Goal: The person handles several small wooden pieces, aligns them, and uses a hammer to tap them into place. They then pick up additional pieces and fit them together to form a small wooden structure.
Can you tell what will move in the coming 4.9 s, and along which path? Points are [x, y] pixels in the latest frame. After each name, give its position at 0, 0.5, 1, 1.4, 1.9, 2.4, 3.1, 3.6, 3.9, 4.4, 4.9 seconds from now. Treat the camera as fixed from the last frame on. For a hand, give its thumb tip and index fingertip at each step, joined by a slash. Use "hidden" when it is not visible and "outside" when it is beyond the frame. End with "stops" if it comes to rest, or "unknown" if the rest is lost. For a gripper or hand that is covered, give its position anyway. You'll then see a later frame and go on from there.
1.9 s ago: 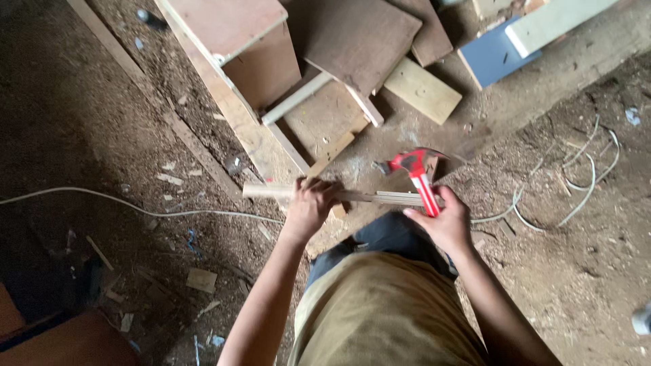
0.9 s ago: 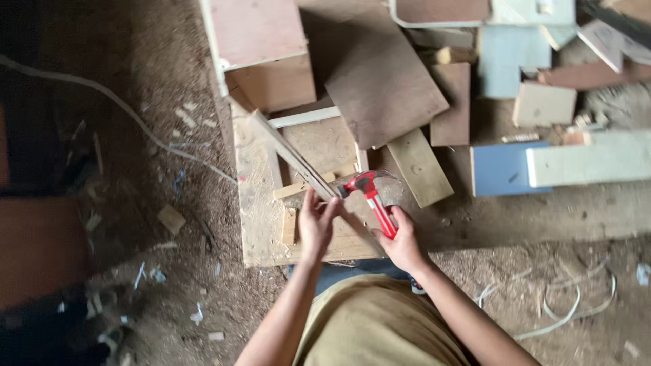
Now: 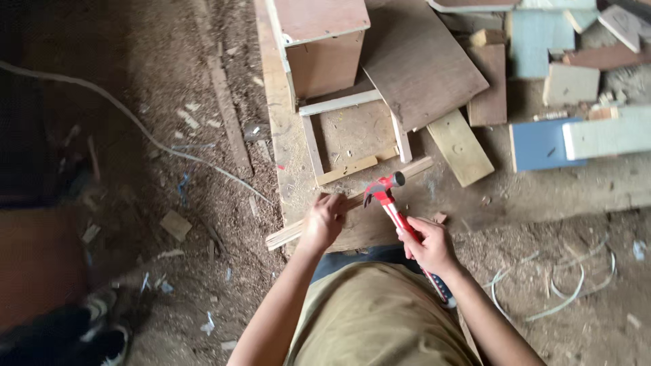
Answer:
red claw hammer with blue grip: [401, 222] [400, 219] [396, 224] [399, 222] [398, 217] [391, 228] [392, 231] [398, 225] [398, 227] [395, 225] [389, 230]
long narrow wooden strip with nails: [351, 202] [355, 194] [363, 196] [364, 200] [367, 198] [369, 200] [366, 201] [368, 201] [369, 201] [364, 204] [361, 197]
left hand: [342, 210]/[345, 198] [336, 218]/[334, 192] [327, 222]/[326, 213] [328, 223]/[320, 204] [337, 223]/[330, 205] [338, 229]/[341, 203] [338, 229]/[340, 203] [338, 232]/[340, 206] [336, 233]/[340, 205] [335, 230]/[339, 203] [327, 224]/[316, 206]
right hand: [401, 231]/[400, 229] [398, 232]/[394, 223] [392, 231]/[391, 224] [395, 228]/[395, 224] [397, 228]/[396, 229] [388, 235]/[396, 224] [387, 236]/[390, 232] [394, 230]/[401, 223] [395, 232]/[403, 223] [392, 229]/[400, 219] [390, 242]/[395, 232]

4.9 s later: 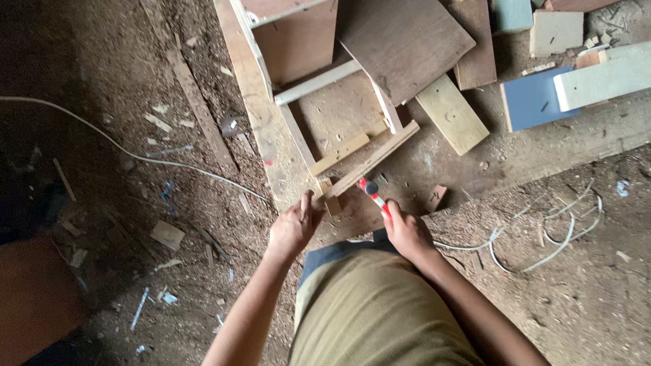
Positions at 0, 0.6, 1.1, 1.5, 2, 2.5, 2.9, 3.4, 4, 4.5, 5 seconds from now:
red claw hammer with blue grip: [384, 206] [366, 218] [400, 210] [394, 213] [398, 204] [393, 207] [389, 209] [389, 209] [395, 221] [401, 211] [394, 207]
long narrow wooden strip with nails: [352, 178] [348, 163] [350, 179] [356, 193] [354, 197] [358, 194] [357, 195] [354, 197] [363, 199] [361, 194] [362, 193]
left hand: [322, 211]/[307, 194] [311, 214]/[301, 196] [326, 225]/[312, 212] [322, 230]/[319, 207] [344, 216]/[335, 192] [344, 210]/[357, 188] [319, 237]/[295, 224] [315, 239]/[300, 233] [330, 237]/[322, 215] [331, 229]/[329, 205] [333, 228]/[331, 205]
right hand: [387, 218]/[390, 208] [366, 220]/[358, 219] [394, 216]/[396, 214] [387, 216]/[390, 207] [396, 212]/[401, 189] [388, 215]/[399, 195] [385, 216]/[396, 197] [385, 218]/[396, 198] [391, 228]/[400, 211] [396, 219]/[408, 199] [391, 216]/[401, 196]

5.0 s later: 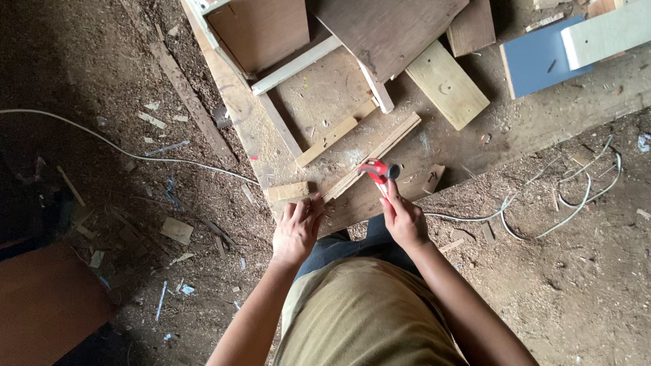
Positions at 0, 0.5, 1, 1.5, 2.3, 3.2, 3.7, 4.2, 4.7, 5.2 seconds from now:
red claw hammer with blue grip: [384, 189] [382, 188] [376, 190] [383, 176] [342, 185] [331, 180] [362, 179] [355, 185] [343, 181] [358, 183]
left hand: [322, 217]/[319, 194] [322, 216]/[320, 197] [322, 216]/[319, 193] [320, 215]/[318, 192] [320, 212]/[314, 195] [323, 213]/[322, 201] [326, 214]/[313, 201] [326, 214]/[310, 198] [326, 215]/[310, 197] [326, 209]/[304, 199]
right hand: [383, 198]/[391, 177] [381, 198]/[385, 179] [381, 200]/[383, 180] [393, 191]/[387, 165] [335, 199]/[338, 175] [336, 198]/[332, 182] [351, 199]/[369, 186] [355, 193]/[366, 189] [345, 191]/[351, 179] [358, 196]/[365, 184]

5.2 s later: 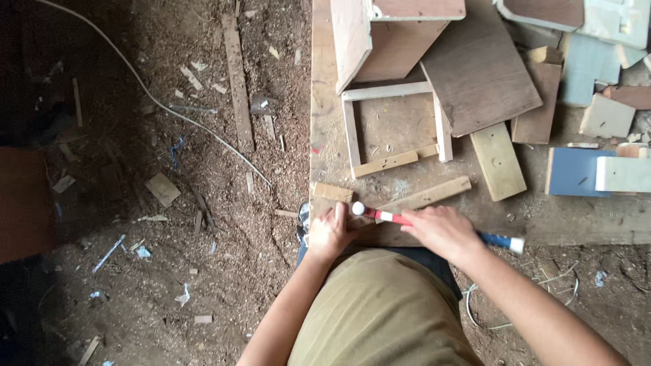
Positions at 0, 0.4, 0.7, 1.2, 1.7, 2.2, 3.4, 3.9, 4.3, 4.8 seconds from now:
red claw hammer with blue grip: [405, 220] [409, 229] [419, 226] [419, 224] [425, 216] [432, 223] [418, 208] stops
long narrow wooden strip with nails: [390, 209] [390, 212] [392, 212] [399, 212] [403, 209] [400, 216] [391, 210] [394, 211] [392, 207] [398, 203]
left hand: [357, 230]/[343, 213] [355, 234]/[344, 200] [359, 234]/[343, 204] [369, 236]/[342, 204] [364, 235]/[346, 210] [364, 235]/[352, 213] [354, 225]/[352, 221] [355, 226]/[353, 220] [357, 233]/[357, 214] [364, 237]/[367, 221]
right hand: [402, 231]/[408, 222] [473, 264]/[456, 232] [480, 251]/[488, 229] [402, 220]/[405, 231] [404, 205]/[411, 225] [417, 220]/[428, 237] [422, 190]/[419, 207] [413, 193]/[414, 210] [447, 184]/[440, 190] [418, 192]/[420, 206]

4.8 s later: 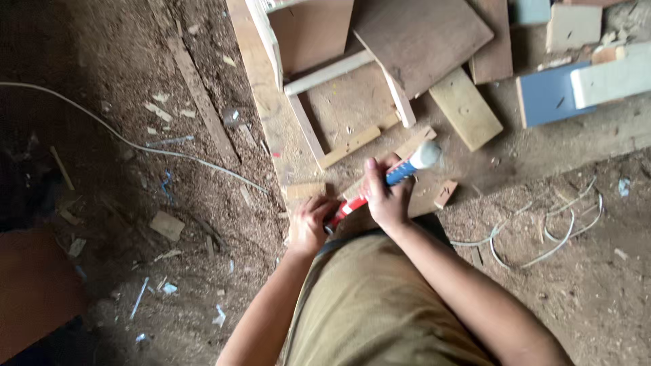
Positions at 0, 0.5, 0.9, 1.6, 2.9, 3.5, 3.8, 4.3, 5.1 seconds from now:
red claw hammer with blue grip: [378, 184] [388, 180] [380, 189] [374, 197] [387, 180] [378, 187] [379, 184] [375, 187] [388, 195]
long narrow wooden strip with nails: [364, 183] [363, 190] [355, 194] [360, 188] [355, 193] [350, 193] [353, 187] [359, 189] [364, 191]
left hand: [341, 225]/[339, 209] [339, 220]/[338, 206] [306, 214]/[302, 210] [310, 216]/[306, 201] [322, 236]/[323, 221] [304, 223]/[296, 214] [319, 225]/[309, 223] [321, 233]/[315, 217] [339, 231]/[322, 203]
right hand: [369, 168]/[377, 181] [389, 151]/[390, 163] [407, 157]/[389, 159] [381, 172]/[383, 185] [411, 132]/[411, 153] [405, 147]/[401, 162] [404, 149]/[403, 164] [416, 175]/[399, 167] [444, 190]/[442, 200]

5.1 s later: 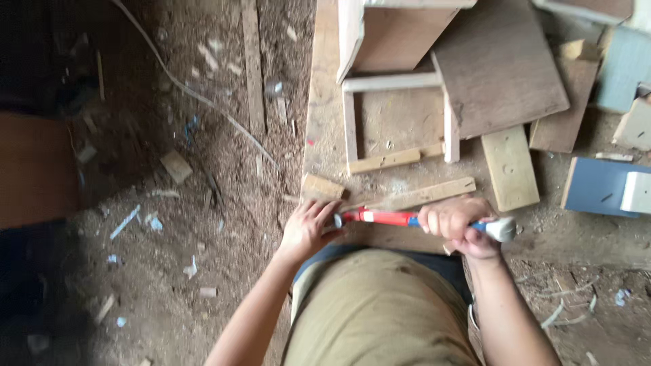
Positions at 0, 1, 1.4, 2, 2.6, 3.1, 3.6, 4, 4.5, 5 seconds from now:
red claw hammer with blue grip: [412, 220] [386, 224] [381, 228] [369, 247] [354, 250] [395, 220] [429, 214] [489, 256] [442, 230] [488, 200]
long narrow wooden strip with nails: [384, 204] [370, 207] [375, 206] [371, 216] [374, 217] [374, 216] [392, 192] [393, 197] [406, 185] [453, 196]
left hand: [346, 233]/[339, 201] [404, 234]/[396, 227] [401, 246]/[396, 232] [372, 254]/[367, 240] [357, 250]/[347, 226] [337, 243]/[321, 211] [342, 232]/[340, 208] [370, 229]/[363, 191] [390, 198]/[395, 181] [431, 211]/[446, 188]
right hand: [474, 237]/[465, 245] [411, 238]/[426, 249] [403, 242]/[416, 258] [351, 259]/[380, 269] [308, 268]/[341, 286] [436, 209]/[439, 228] [514, 216]/[495, 235] [622, 281]/[567, 293] [397, 252]/[408, 252] [418, 234]/[458, 176]

